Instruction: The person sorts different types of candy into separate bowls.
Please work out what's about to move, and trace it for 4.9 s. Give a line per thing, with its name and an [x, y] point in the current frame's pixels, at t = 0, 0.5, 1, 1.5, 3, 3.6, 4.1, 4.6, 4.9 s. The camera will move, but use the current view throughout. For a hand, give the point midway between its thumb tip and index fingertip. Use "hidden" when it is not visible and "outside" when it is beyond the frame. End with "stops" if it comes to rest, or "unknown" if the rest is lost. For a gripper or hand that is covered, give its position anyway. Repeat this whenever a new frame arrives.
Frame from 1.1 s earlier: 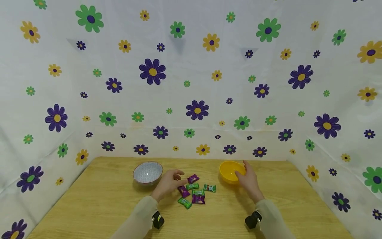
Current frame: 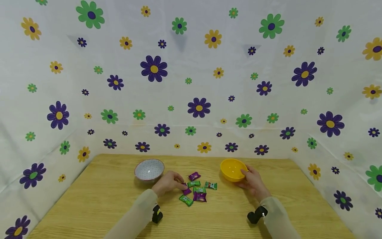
purple wrapped candy: [186, 191] [185, 190] [185, 189] [185, 190] [210, 173] [226, 167] [229, 172] [232, 175] [232, 175]
left hand: [180, 181] [180, 182] [180, 182] [179, 180] [201, 164] [216, 158] [219, 164] [218, 165] [212, 163]

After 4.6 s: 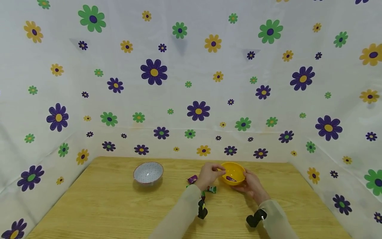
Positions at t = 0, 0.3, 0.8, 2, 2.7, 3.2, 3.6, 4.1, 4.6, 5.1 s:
purple wrapped candy: [193, 179] [193, 179] [193, 179] [195, 179] [202, 173] [212, 169] [219, 168] [227, 169] [231, 174] [233, 175]
left hand: [217, 168] [211, 166] [194, 165] [188, 177] [195, 171] [204, 167] [211, 166] [217, 165] [221, 170] [218, 170]

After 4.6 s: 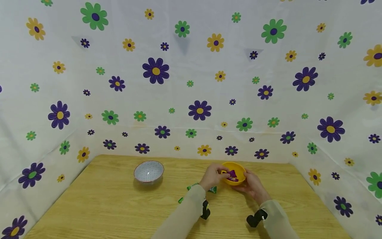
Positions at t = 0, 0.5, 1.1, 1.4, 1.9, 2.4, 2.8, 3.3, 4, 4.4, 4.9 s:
purple wrapped candy: [199, 200] [199, 200] [199, 200] [199, 200] [199, 200] [199, 200] [199, 200] [200, 200] [201, 199] [201, 197] [208, 190]
left hand: [222, 170] [219, 170] [212, 171] [205, 174] [199, 178] [193, 184] [194, 189] [194, 193] [194, 194] [193, 194] [200, 186]

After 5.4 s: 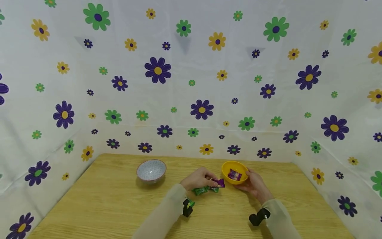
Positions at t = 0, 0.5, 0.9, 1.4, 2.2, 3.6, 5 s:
purple wrapped candy: [218, 183] [222, 174] [229, 172] [232, 171] [235, 175] stops
left hand: [210, 179] [213, 171] [218, 168] [224, 168] [223, 173] [197, 170] [157, 158]

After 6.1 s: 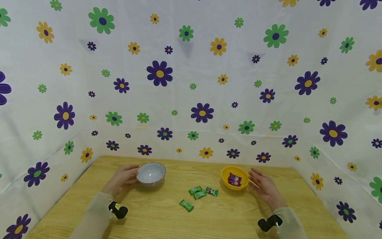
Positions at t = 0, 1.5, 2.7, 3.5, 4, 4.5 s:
green and white wrapped candy: [211, 191] [211, 191] [210, 195] [208, 194] [206, 186] [196, 184]
right hand: [243, 166] [204, 183] [204, 191] [203, 189] [202, 183] [192, 180]

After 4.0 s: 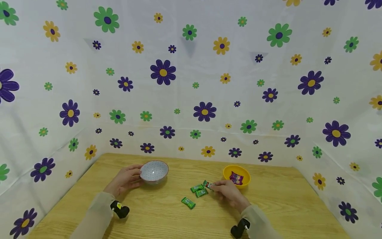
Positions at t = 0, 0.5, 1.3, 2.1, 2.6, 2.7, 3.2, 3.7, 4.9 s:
green and white wrapped candy: [208, 185] [198, 182] [178, 176] [162, 173] [155, 176] stops
right hand: [204, 182] [194, 178] [174, 173] [160, 170] [164, 170] [166, 172] [173, 178] [179, 190] [181, 193]

